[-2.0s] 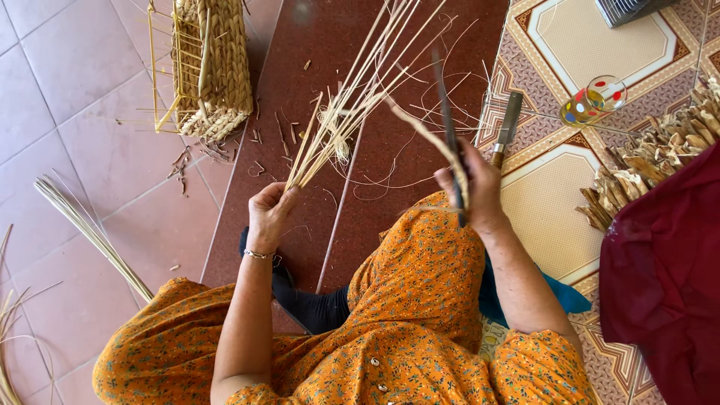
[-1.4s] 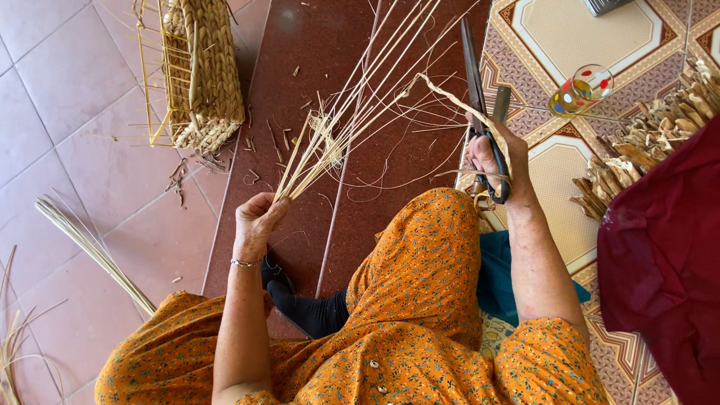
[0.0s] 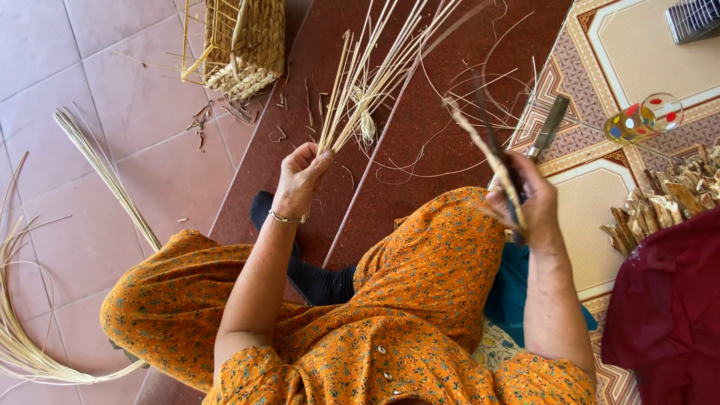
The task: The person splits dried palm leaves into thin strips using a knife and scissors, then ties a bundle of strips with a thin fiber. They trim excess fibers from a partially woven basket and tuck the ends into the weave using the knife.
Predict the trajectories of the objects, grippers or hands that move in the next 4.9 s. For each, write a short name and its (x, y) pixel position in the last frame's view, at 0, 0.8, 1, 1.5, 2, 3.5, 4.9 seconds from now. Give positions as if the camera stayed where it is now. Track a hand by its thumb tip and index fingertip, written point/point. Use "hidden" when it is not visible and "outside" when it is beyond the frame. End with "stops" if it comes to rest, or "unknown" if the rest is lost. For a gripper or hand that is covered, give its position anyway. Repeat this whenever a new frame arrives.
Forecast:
bundle of thin pale strips: (366, 84) (407, 82) (383, 73) (350, 91) (355, 84) (346, 82) (553, 140)
black scissors: (501, 163) (413, 161) (413, 163) (426, 167) (450, 154) (489, 184) (617, 282)
twisted dried leaf strand: (486, 152) (411, 180) (417, 176) (426, 166) (446, 133) (362, 214) (512, 272)
left hand: (329, 153)/(329, 157) (357, 155)/(358, 151) (346, 148)/(357, 147) (350, 151)/(356, 148) (353, 153)/(362, 149) (374, 152)/(372, 163) (537, 166)/(537, 164)
right hand: (489, 187)/(496, 158) (413, 189)/(419, 149) (411, 199)/(415, 157) (428, 193)/(431, 162) (448, 179)/(444, 158) (519, 209)/(475, 178) (591, 291)/(627, 285)

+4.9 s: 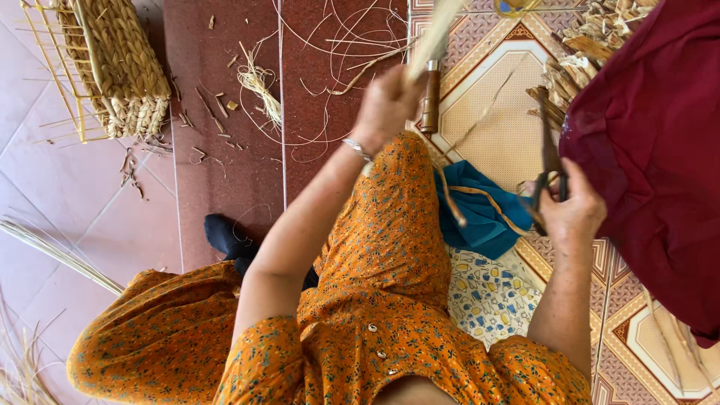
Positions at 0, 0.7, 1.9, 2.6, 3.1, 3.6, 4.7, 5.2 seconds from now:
bundle of thin pale strips: (428, 47) (386, 23) (103, 95) (111, 92) (124, 82) (129, 83) (134, 70) (134, 61)
black scissors: (549, 163) (475, 152) stops
twisted dried leaf strand: (448, 197) (446, 177) stops
single thin pale strip: hidden hidden hidden hidden hidden (360, 4) (386, 25) outside
left hand: (424, 82)/(425, 79) (371, 74)/(360, 61) (141, 143)/(134, 142) (154, 145)/(153, 142) (159, 142)/(159, 139) (161, 142)/(159, 139) (166, 130)/(166, 132) (170, 100)/(175, 101)
right hand: (532, 181)/(562, 162) (464, 120)/(467, 109) (374, 50)/(377, 47) outside (372, 7)/outside outside outside outside

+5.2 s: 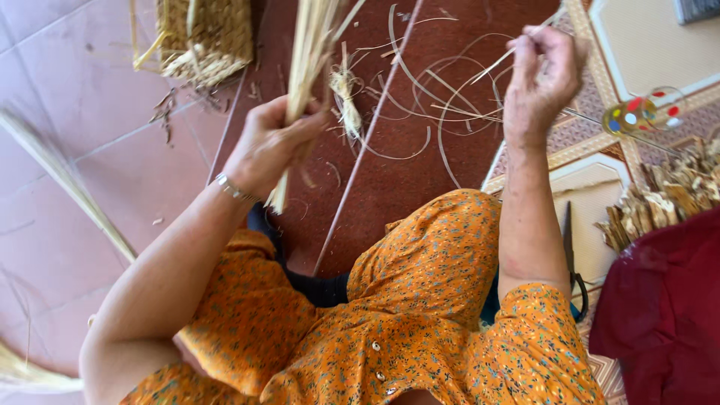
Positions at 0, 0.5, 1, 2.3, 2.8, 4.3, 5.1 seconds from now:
bundle of thin pale strips: (306, 68) (344, 78) (340, 82) (328, 74) (324, 73) (301, 56) (345, 68)
single thin pale strip: (512, 51) (372, 102) (351, 120) (335, 121) (335, 116) hidden hidden
single thin pale strip: hidden hidden hidden (446, 88) (481, 80) (343, 108) (379, 141)
left hand: (321, 117)/(321, 116) (352, 112)/(355, 110) (342, 120)/(346, 115) (331, 120)/(330, 121) (330, 114)/(330, 116) (325, 73)/(328, 82) (365, 104)/(367, 108)
right hand: (523, 37)/(524, 35) (354, 131)/(360, 128) (345, 153)/(354, 130) (465, 66)/(463, 73) (554, 59)/(560, 54) (369, 140)/(376, 129) (421, 149)/(411, 148)

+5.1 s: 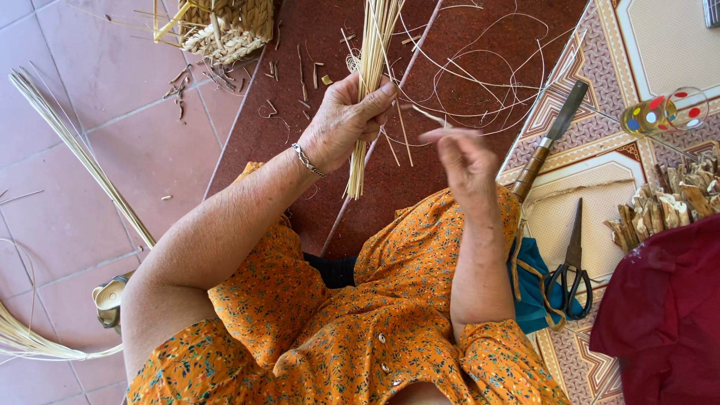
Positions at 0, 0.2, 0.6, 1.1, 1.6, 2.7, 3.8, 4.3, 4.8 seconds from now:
bundle of thin pale strips: (374, 51) (379, 58) (374, 56) (346, 48) (347, 51) (391, 89) (344, 43) stops
wooden-handled knife: (549, 139) (549, 139) (549, 139) (549, 139) (549, 139) (549, 139) (530, 111) (428, 131) (432, 133)
single thin pale strip: (402, 126) (402, 125) (395, 118) (381, 115) (378, 120) (407, 148) (404, 97) (396, 101) (400, 104)
left hand: (391, 87)/(392, 93) (398, 92)/(399, 97) (386, 77)/(400, 78) (360, 62)/(373, 73) (361, 63)/(368, 69) (396, 153)/(398, 148) (386, 96)/(391, 97) (382, 102)/(385, 100) (385, 104)/(388, 104)
right hand: (442, 137)/(431, 136) (400, 155)/(399, 151) (388, 163)/(387, 163) (397, 159)/(393, 161) (388, 159)/(388, 165) (430, 146)/(426, 152) (548, 128)/(532, 70) (448, 132)/(405, 92) (454, 136)/(408, 97)

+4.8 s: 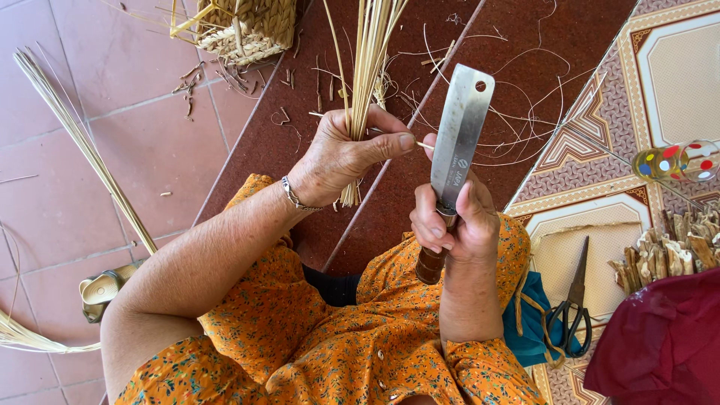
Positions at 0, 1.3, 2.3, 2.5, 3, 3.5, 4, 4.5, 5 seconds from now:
bundle of thin pale strips: (366, 73) (383, 77) (383, 81) (384, 82) (379, 65) (432, 89) (412, 87) (412, 106) (397, 108)
wooden-handled knife: (450, 174) (475, 172) (466, 174) (449, 175) (439, 158) (414, 132) (455, 122) (484, 143) (464, 146)
single thin pale strip: (421, 144) (434, 149) (459, 160) (458, 168) (460, 174) (399, 176) hidden hidden hidden
left hand: (405, 142)/(407, 141) (404, 146)/(404, 144) (402, 151)/(402, 147) (403, 156)/(409, 152) (396, 138)/(404, 107) (407, 173)/(403, 172) (399, 175)/(398, 181) (417, 184)/(417, 184) (408, 146)/(411, 147)
right hand: (475, 185)/(430, 138) (494, 179)/(447, 142) (484, 183)/(438, 149) (471, 186)/(420, 149) (451, 179)/(435, 158) (415, 162)/(428, 134) (452, 141)/(491, 104) (460, 144)/(449, 143) (425, 155)/(426, 157)

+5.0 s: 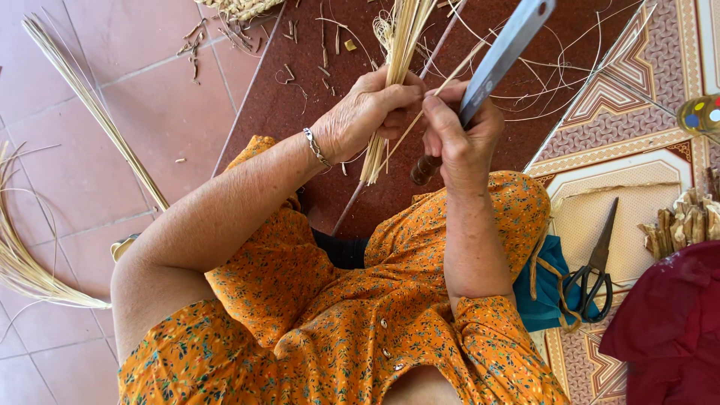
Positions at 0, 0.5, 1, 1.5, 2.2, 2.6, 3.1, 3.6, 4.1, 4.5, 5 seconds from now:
bundle of thin pale strips: (402, 47) (392, 35) (323, 12) (330, 5) (397, 29) (384, 25) (340, 32) (270, 30) (270, 40) (262, 41) (291, 27)
wooden-handled knife: (478, 90) (443, 113) (519, 59) (568, 95) (451, 55) (491, 61) (573, 64) (622, 73) (605, 101) stops
single thin pale strip: hidden hidden hidden (495, 22) (412, 53) (392, 83) (356, 80) (299, 83) (297, 91) (292, 92) (326, 79)
single thin pale strip: hidden hidden hidden hidden hidden hidden hidden (457, 129) (456, 131) (452, 90) (440, 82)
left hand: (415, 92)/(419, 93) (410, 83)/(420, 89) (353, 59)/(361, 73) (350, 59)/(362, 75) (416, 58)/(422, 55) (400, 74)/(394, 94) (348, 95)/(349, 102) (302, 48)/(308, 64) (306, 49)/(313, 65) (299, 51)/(307, 65) (332, 50)/(336, 52)
right hand: (432, 101)/(434, 103) (402, 103)/(411, 103) (503, 70)/(512, 75) (532, 59)/(533, 58) (407, 75)/(411, 72) (452, 66)/(431, 65) (544, 39)/(547, 45) (592, 96)/(645, 76) (504, 95)/(503, 99) (493, 99)/(496, 101) (452, 52)/(455, 48)

